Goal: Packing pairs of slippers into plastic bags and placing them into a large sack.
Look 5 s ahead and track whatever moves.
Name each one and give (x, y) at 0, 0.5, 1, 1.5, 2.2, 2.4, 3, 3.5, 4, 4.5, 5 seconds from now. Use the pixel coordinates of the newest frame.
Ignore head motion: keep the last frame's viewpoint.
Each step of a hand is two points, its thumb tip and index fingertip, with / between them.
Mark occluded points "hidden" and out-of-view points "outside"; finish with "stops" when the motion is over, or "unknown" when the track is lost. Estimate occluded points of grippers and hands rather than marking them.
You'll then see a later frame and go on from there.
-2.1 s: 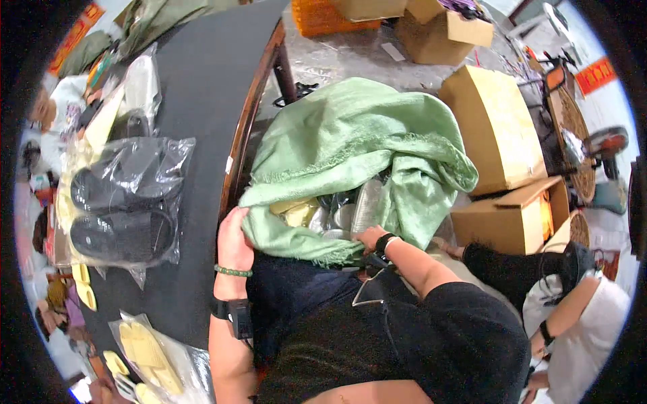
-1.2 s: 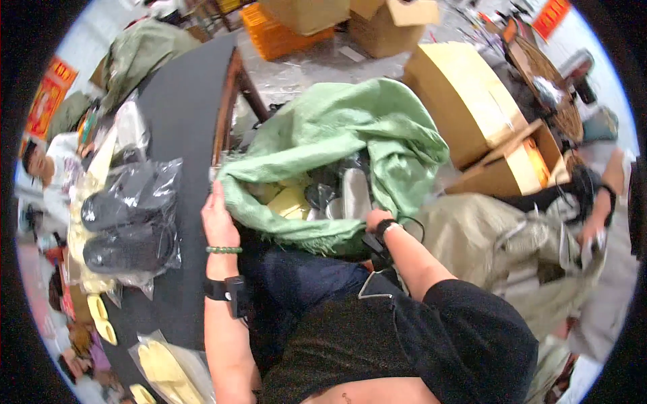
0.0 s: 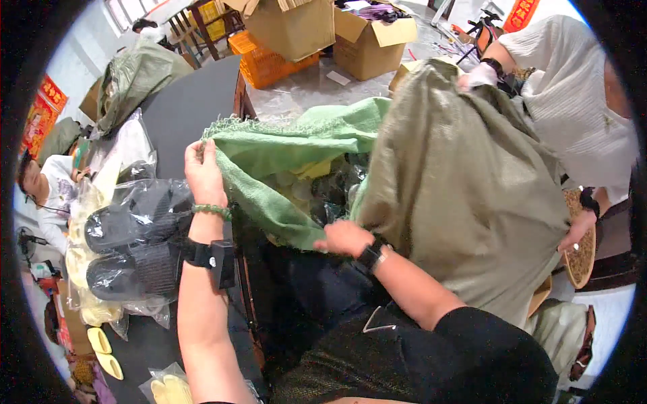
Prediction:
light green woven sack: (298, 172) (279, 202) (292, 215) (316, 230) (330, 212) (344, 225) (338, 234) (318, 252) (317, 251) (308, 254) (355, 243)
left hand: (206, 140)/(204, 141) (213, 122)/(214, 123) (239, 125)/(239, 125) (275, 156)/(271, 154) (288, 170)/(284, 162) (280, 171)/(278, 164) (238, 184)/(232, 178) (230, 209)/(224, 191) (239, 197)/(237, 183) (245, 209)/(243, 193) (219, 199)/(211, 185)
right hand: (319, 247)/(336, 242) (394, 294)/(396, 284) (386, 303)/(388, 291) (405, 298)/(407, 280) (456, 227)/(445, 225) (454, 199)/(447, 200) (343, 122)/(350, 153) (412, 172)/(420, 166) (393, 180)/(388, 177) (350, 212)/(346, 213) (452, 175)/(441, 170)

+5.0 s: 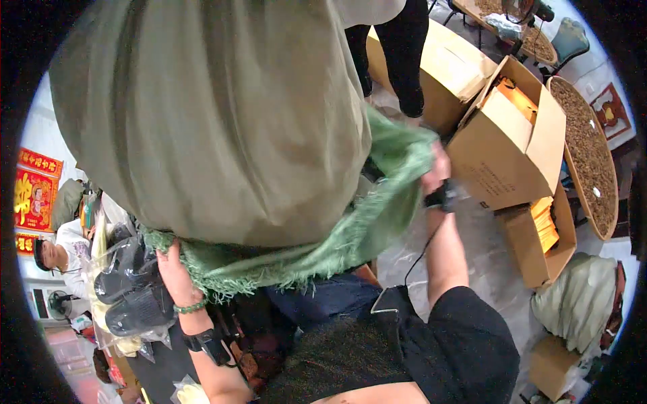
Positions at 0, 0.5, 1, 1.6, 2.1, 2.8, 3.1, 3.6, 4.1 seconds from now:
light green woven sack: (308, 252) (296, 263) (291, 256) (275, 278) (277, 269) (253, 237) (264, 236) (255, 244) (243, 240)
olive-brown woven sack: (217, 121) (217, 121) (217, 121) (288, 69) (314, 107) (364, 80) stops
left hand: (173, 241)/(167, 229) (152, 237)/(154, 222) (171, 227)/(169, 212) (156, 238)/(154, 224) (151, 241)/(152, 226) (151, 239)/(149, 224) (156, 234)/(156, 221) (170, 217)/(170, 204) (167, 223)/(167, 212)
right hand: (433, 144)/(419, 140) (449, 77)/(435, 73) (428, 96)/(427, 91) outside (348, 34)/(338, 22) (465, 111)/(460, 103) (458, 104)/(450, 97) (446, 128)/(436, 119) (437, 119)/(424, 110)

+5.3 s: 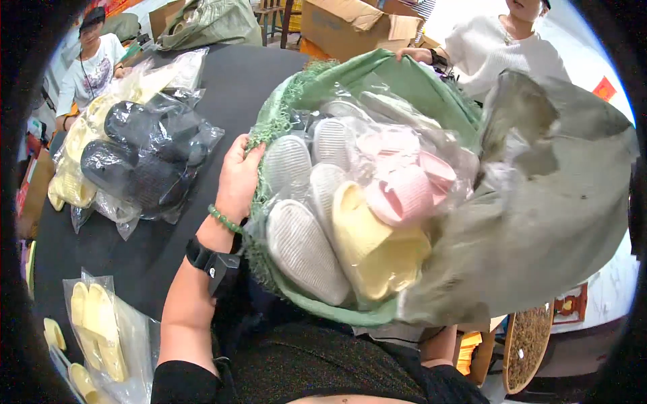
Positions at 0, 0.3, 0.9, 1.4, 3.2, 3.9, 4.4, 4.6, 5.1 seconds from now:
light green woven sack: (359, 187) (360, 190) (356, 193) (354, 183) (346, 176) (346, 198) (347, 197) (322, 193) (325, 200)
bagged pair of yellow slippers: (376, 245) (376, 245) (376, 245) (376, 245) (313, 205) (328, 232) (320, 221) (308, 216) (308, 232)
left hand: (266, 143)/(272, 138) (252, 147)/(258, 141) (247, 244)/(244, 237) (304, 223)/(298, 210) (285, 195)/(283, 191) (305, 258)/(300, 223) (289, 243)/(294, 210) (275, 224)/(286, 197) (288, 247)/(275, 204)
right hand: (443, 252)/(444, 238) (430, 249)/(435, 234) (420, 251)/(428, 232) (366, 209)/(375, 188) (339, 180)/(359, 161) (415, 263)/(405, 239) (443, 157)/(445, 156) (393, 144)/(401, 140) (395, 147)/(395, 140)

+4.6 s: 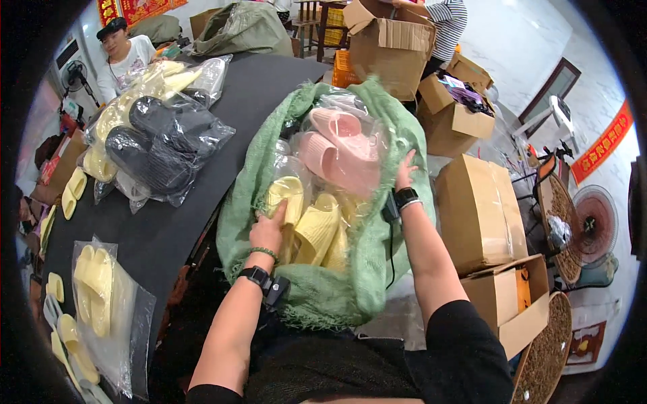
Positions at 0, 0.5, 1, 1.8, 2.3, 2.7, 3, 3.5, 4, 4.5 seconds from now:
light green woven sack: (329, 202) (329, 208) (242, 244) stops
bagged pair of yellow slippers: (303, 220) (297, 232) (281, 261) stops
left hand: (273, 225)/(285, 200) (278, 247)/(268, 203) (211, 280)/(191, 260) (219, 391)/(195, 396) (218, 388)/(212, 393) (215, 387)/(215, 389) (218, 382)/(207, 380) (230, 392)/(221, 385) (236, 401)/(233, 398) outside
right hand: (403, 156)/(414, 152) (407, 159)/(409, 153) (394, 129)/(385, 104) (159, 237)/(140, 220) (155, 233)/(148, 214) (156, 231)/(148, 213) (154, 237)/(145, 220) (160, 233)/(150, 215) (157, 248)/(144, 234) (167, 249)/(150, 231)

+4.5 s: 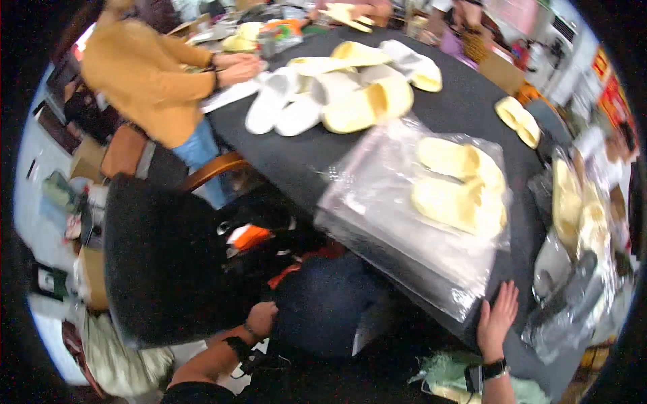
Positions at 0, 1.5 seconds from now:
stack of clear plastic bags with yellow slippers on top: (420, 207) (433, 212)
left hand: (281, 321)/(280, 317) (384, 189)/(373, 185)
right hand: (488, 305)/(507, 285) (478, 267)/(504, 251)

